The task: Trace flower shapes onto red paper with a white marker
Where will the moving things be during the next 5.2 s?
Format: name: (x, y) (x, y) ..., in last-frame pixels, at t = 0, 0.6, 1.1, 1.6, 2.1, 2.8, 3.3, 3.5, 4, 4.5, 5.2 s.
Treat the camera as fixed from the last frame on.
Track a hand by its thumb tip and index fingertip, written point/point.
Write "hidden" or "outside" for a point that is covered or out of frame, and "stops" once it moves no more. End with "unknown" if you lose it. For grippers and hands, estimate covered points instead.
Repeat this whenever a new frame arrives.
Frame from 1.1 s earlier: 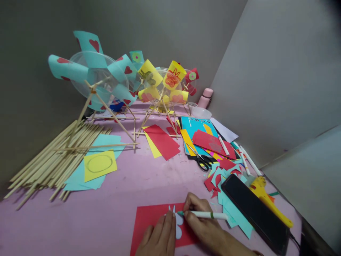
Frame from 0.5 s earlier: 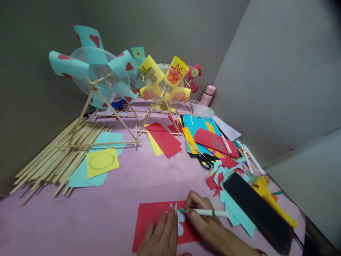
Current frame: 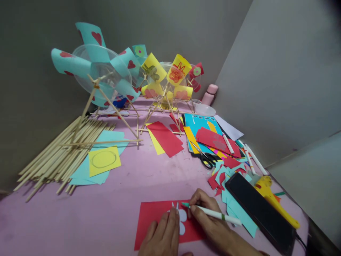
right hand: (191, 207)/(191, 213) (191, 210)/(190, 215) (190, 210)/(191, 215) (189, 211)/(190, 217) (190, 212)/(191, 218) (192, 210)/(192, 218) (192, 210)/(191, 218) (192, 209)/(191, 217) (193, 209)/(192, 218) (194, 210)/(194, 219) (199, 213)/(197, 219)

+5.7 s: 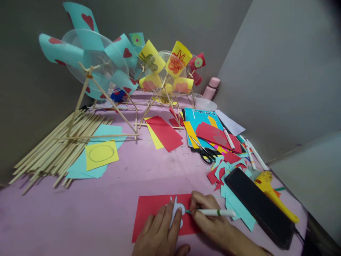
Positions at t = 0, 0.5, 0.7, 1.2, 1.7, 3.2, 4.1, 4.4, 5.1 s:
white marker with green tip: (210, 213) (214, 217) (209, 219) (206, 219) (207, 217) (208, 215) (210, 211) (209, 219) (208, 219)
right hand: (196, 212)/(195, 217) (196, 215)/(194, 220) (193, 218)/(191, 223) (191, 218)/(190, 223) (193, 216)/(190, 226) (196, 215)/(193, 222) (197, 209)/(195, 215) (194, 216)/(193, 223) (192, 217)/(191, 226)

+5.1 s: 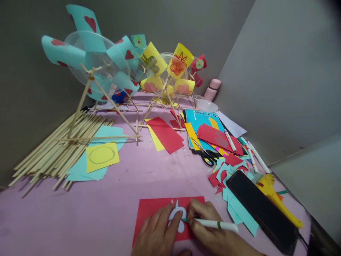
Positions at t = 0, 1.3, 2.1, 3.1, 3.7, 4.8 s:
left hand: (183, 247)/(179, 212) (185, 247)/(180, 212) (171, 225)/(184, 210) (172, 223)/(186, 210) (172, 224)/(187, 210) (174, 226)/(185, 212)

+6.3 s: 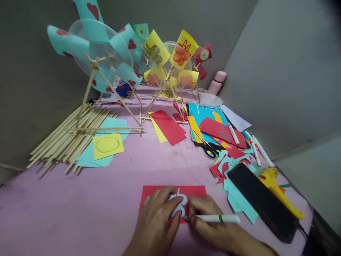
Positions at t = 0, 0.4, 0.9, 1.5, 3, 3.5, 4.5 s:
white marker with green tip: (212, 218) (209, 218) (211, 212) (210, 211) (207, 221) (208, 222) (211, 213)
left hand: (175, 211)/(185, 199) (175, 212)/(185, 199) (175, 211)/(185, 199) (176, 210)/(187, 207) (178, 205)/(186, 206) (178, 204)/(186, 206) (177, 205)/(188, 201)
right hand: (193, 220)/(196, 224) (191, 219)/(195, 223) (196, 213)/(196, 218) (195, 213)/(196, 218) (188, 216)/(190, 222) (189, 220)/(192, 224) (197, 217)/(196, 221)

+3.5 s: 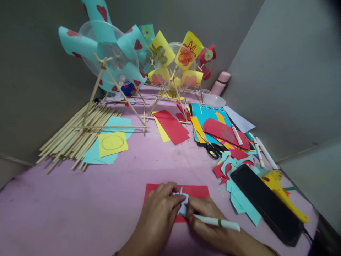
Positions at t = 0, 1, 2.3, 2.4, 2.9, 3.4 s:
white marker with green tip: (210, 221) (214, 213) (202, 224) (202, 223) (201, 225) (209, 212)
left hand: (180, 203)/(189, 205) (179, 203)/(190, 200) (175, 204)/(181, 196) (174, 204)/(181, 195) (181, 226)/(183, 210) (185, 223)/(182, 205)
right hand: (192, 219)/(195, 222) (199, 216)/(199, 220) (187, 209)/(185, 216) (187, 208)/(185, 216) (191, 213)/(185, 216) (190, 198)/(186, 203)

